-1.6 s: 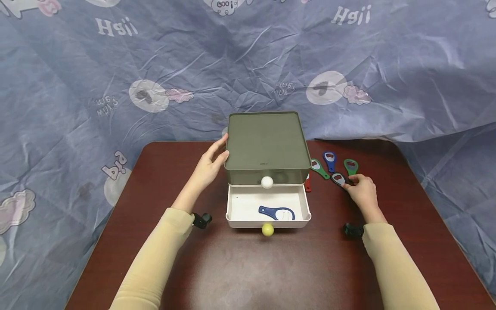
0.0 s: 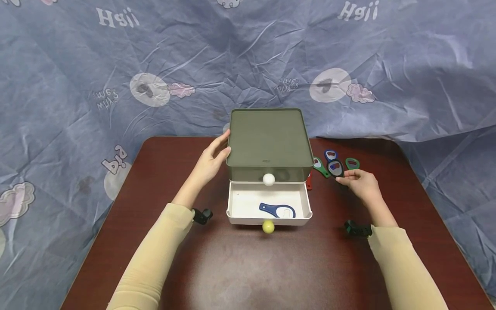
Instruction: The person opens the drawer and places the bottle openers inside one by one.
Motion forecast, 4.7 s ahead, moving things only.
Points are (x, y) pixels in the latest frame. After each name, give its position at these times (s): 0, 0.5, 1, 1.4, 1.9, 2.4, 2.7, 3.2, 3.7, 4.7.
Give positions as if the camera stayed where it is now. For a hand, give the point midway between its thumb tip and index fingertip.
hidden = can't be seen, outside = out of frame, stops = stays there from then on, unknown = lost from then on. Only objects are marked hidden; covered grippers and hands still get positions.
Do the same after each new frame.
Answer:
black bottle opener: (338, 172) (329, 160) (292, 192) (276, 206) (267, 211) stops
right hand: (345, 176) (338, 166) (304, 195) (286, 206) (277, 211) (278, 209) (292, 200) (328, 176) (327, 168) (317, 177)

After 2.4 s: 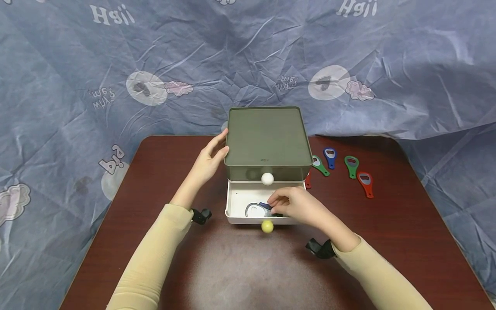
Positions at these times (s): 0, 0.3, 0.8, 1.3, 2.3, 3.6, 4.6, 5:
red bottle opener: (308, 178) (308, 178) (308, 178) (308, 178) (309, 177) (321, 166) (303, 180) (282, 200)
right hand: (277, 209) (291, 199) (327, 175) (326, 167) (316, 175) (326, 170) (314, 186) (293, 202)

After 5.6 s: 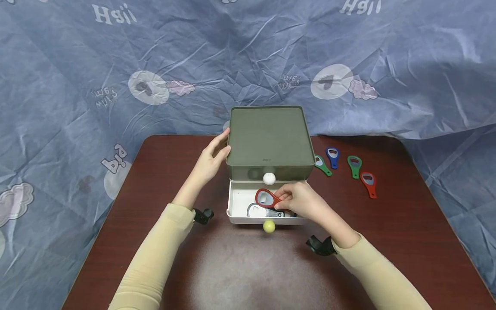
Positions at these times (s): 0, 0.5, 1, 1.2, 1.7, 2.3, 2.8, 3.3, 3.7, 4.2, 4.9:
blue bottle opener: (281, 210) (281, 210) (281, 210) (281, 210) (281, 210) (288, 199) hidden hidden hidden hidden hidden
black bottle opener: (265, 213) (265, 213) (265, 213) (265, 213) (265, 213) (265, 202) hidden hidden hidden hidden hidden
white drawer with yellow knob: (269, 207) (269, 207) (269, 207) (269, 207) (269, 206) (268, 199) (268, 188) stops
right hand: (281, 204) (280, 203) (278, 226) (274, 246) (272, 229) (273, 215) (273, 194) (274, 192) (273, 208) (272, 202) (272, 211)

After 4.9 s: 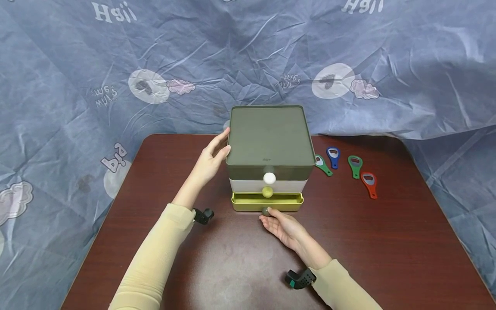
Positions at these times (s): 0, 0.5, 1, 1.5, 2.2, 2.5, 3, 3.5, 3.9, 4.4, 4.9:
yellow drawer with dark green knob: (267, 203) (267, 214) stops
red bottle opener: (370, 184) (370, 184) (370, 184) (370, 184) (370, 184) (370, 184) (370, 184) (369, 185) (371, 185) (371, 184) (342, 188)
right hand: (272, 211) (271, 233) (272, 237) (274, 246) (338, 204) (373, 178) (383, 184) (382, 187) (380, 189) (376, 192) (351, 195)

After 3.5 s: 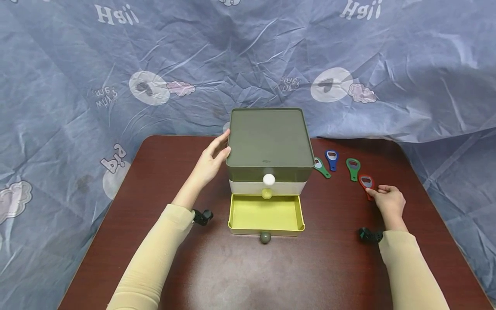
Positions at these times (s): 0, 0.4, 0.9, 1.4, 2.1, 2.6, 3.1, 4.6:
red bottle opener: (367, 186) (369, 187) (369, 186) (341, 189) (277, 213) (270, 221) stops
right hand: (380, 190) (378, 192) (374, 194) (349, 197) (287, 220) (278, 223) (280, 219) (333, 171)

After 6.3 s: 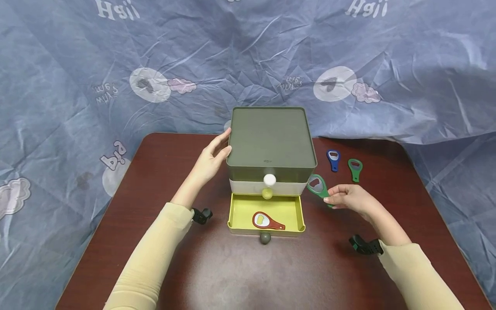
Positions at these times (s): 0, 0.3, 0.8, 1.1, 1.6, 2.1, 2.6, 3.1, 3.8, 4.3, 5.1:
green bottle opener: (320, 189) (316, 206) (279, 211) (266, 217) (259, 217) stops
green bottle opener: (355, 169) (355, 169) (355, 169) (355, 169) (355, 169) (355, 169) (355, 169) (355, 169) (355, 169) (356, 172) (329, 197)
right hand: (330, 199) (326, 216) (293, 217) (278, 221) (270, 219) (279, 212) (322, 190) (360, 174) (364, 173) (364, 176) (337, 203)

